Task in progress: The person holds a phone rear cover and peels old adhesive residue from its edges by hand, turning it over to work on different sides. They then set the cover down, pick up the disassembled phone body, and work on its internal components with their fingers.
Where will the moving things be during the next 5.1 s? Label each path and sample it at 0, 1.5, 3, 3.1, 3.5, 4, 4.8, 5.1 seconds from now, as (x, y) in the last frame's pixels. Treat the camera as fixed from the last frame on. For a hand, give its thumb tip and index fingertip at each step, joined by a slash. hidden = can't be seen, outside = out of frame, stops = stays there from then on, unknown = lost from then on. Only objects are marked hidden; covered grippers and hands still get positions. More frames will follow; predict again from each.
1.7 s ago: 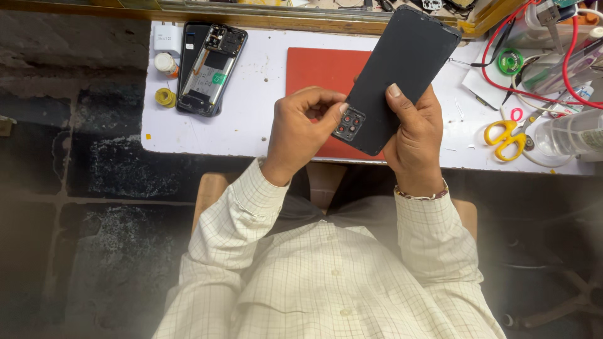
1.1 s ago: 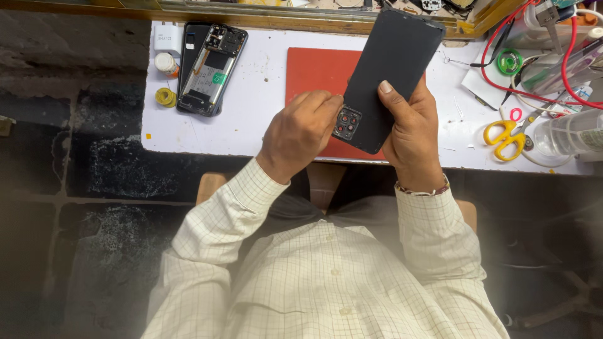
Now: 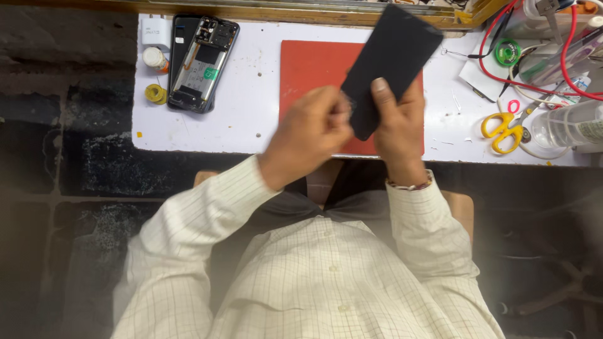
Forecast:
black phone rear cover: (390, 71) (400, 84) (348, 96) (354, 96) (368, 103) (377, 103) (382, 103) (382, 106)
left hand: (340, 120)/(331, 115) (325, 180)/(318, 133) (330, 48)/(333, 53) (332, 46)/(337, 49) (340, 56)/(346, 59) (338, 59)/(339, 64) (338, 68)/(330, 75) (335, 83)/(329, 83)
right hand: (377, 81)/(374, 70) (400, 90)/(396, 73) unknown

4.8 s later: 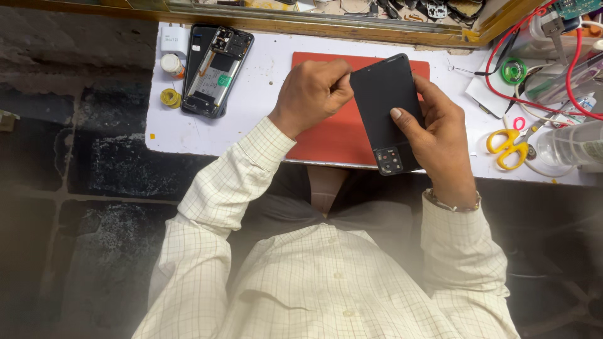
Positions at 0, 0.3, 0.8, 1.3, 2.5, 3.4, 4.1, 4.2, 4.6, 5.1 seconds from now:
black phone rear cover: (389, 115) (389, 118) (382, 100) (374, 98) (372, 89) (376, 94) (373, 98) (372, 97) (371, 95) (369, 100)
left hand: (347, 80)/(339, 86) (344, 95)/(337, 94) (340, 75)/(340, 82) (328, 72)/(335, 79) (346, 64)/(337, 53) (337, 63)/(333, 66) (324, 58)/(327, 62) (324, 64)/(328, 68) (328, 92)/(329, 93) (337, 78)/(328, 59)
right hand: (394, 112)/(403, 77) (390, 114)/(398, 74) (385, 101)/(387, 61) (378, 95)/(394, 63) (379, 91)/(389, 60) (382, 90)/(392, 54) (378, 94)/(389, 60) (379, 93)/(390, 60) (380, 90)/(392, 55) (376, 100)/(389, 67)

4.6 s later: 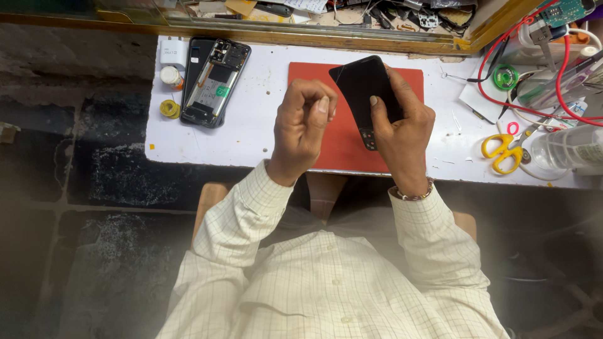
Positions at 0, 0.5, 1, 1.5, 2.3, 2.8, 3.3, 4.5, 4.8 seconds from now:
black phone rear cover: (367, 103) (365, 108) (366, 119) (367, 112) (366, 107) (367, 105) (370, 93) (365, 102) (364, 97)
left hand: (324, 101)/(325, 101) (333, 86)/(324, 69) (341, 79)/(332, 77) (340, 73)/(328, 76) (328, 68)/(329, 76) (319, 70)/(326, 76) (317, 112)/(319, 115) (340, 80)/(335, 80) (338, 78)/(335, 78)
right hand: (376, 97)/(386, 63) (372, 107)/(384, 75) (370, 118)/(378, 82) (370, 111)/(377, 75) (369, 101)/(378, 67) (368, 98)/(374, 66) (376, 91)/(385, 58) (369, 107)/(366, 69) (365, 99)/(369, 65)

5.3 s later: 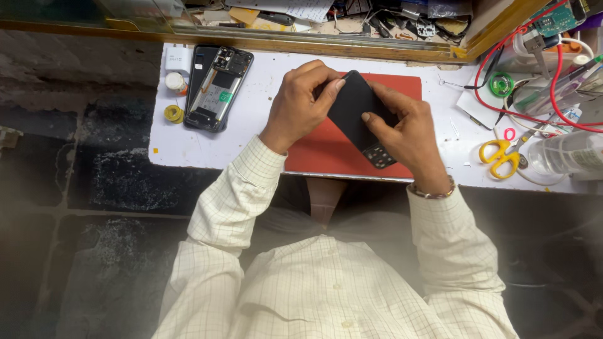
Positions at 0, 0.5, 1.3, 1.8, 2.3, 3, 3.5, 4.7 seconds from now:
black phone rear cover: (363, 120) (386, 76) (417, 72) (406, 75) (412, 66) (421, 67) (426, 66) (432, 84)
left hand: (340, 78)/(337, 79) (327, 92)/(337, 91) (349, 94)/(350, 92) (350, 98)/(346, 95) (347, 99)/(343, 97) (357, 85)/(352, 91) (352, 87)/(349, 94) (346, 97)/(345, 99)
right hand: (367, 114)/(372, 83) (365, 122)/(371, 111) (375, 113)/(373, 114) (369, 107)/(363, 105) (381, 99)/(382, 93) (383, 100)/(384, 92) (387, 98)/(389, 90) (385, 108)/(391, 97)

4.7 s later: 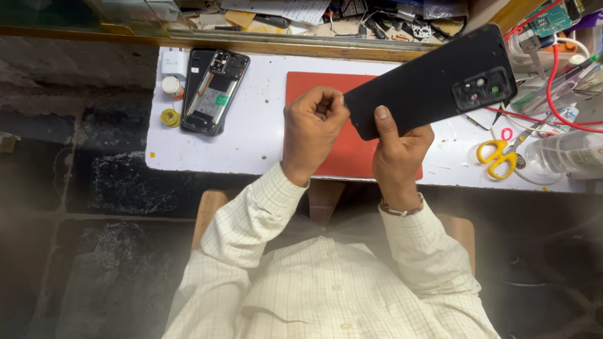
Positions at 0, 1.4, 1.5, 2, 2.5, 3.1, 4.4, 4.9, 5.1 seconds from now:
black phone rear cover: (429, 85) (432, 110) (434, 108) (424, 92) (455, 81) (455, 92) (413, 104) (404, 103) (399, 102)
left hand: (343, 99)/(342, 100) (347, 102)/(342, 105) (347, 102)/(341, 104) (336, 115)/(331, 113) (261, 120)/(259, 129) (318, 152)/(308, 147) (347, 85)/(336, 86) (229, 165)/(222, 166) (313, 144)/(306, 124)
right hand: (382, 109)/(388, 99) (381, 114)/(381, 111) (382, 114)/(381, 110) (378, 112)/(381, 108) (409, 101)/(419, 88) (414, 110)/(422, 99) (390, 124)/(392, 115) (385, 122)/(388, 112) (377, 123)/(377, 114)

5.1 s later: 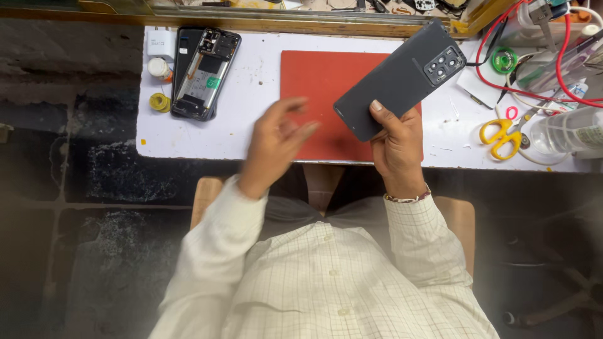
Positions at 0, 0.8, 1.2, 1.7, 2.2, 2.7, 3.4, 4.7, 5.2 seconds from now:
black phone rear cover: (399, 81) (408, 98) (424, 107) (392, 119) (343, 135) (344, 141) (339, 141) stops
left hand: (310, 127)/(303, 107) (341, 85)/(341, 88) (345, 80)/(351, 88) (346, 74)/(341, 82) (375, 173)/(353, 117) (357, 188)/(355, 139) (326, 169)/(348, 154) stops
right hand: (377, 104)/(377, 94) (372, 106)/(370, 105) (380, 109)/(377, 106) (362, 127)/(345, 119) (358, 117)/(372, 116) (340, 96)/(374, 103) (338, 90)/(370, 104) (349, 74)/(364, 90) (363, 100)/(342, 89)

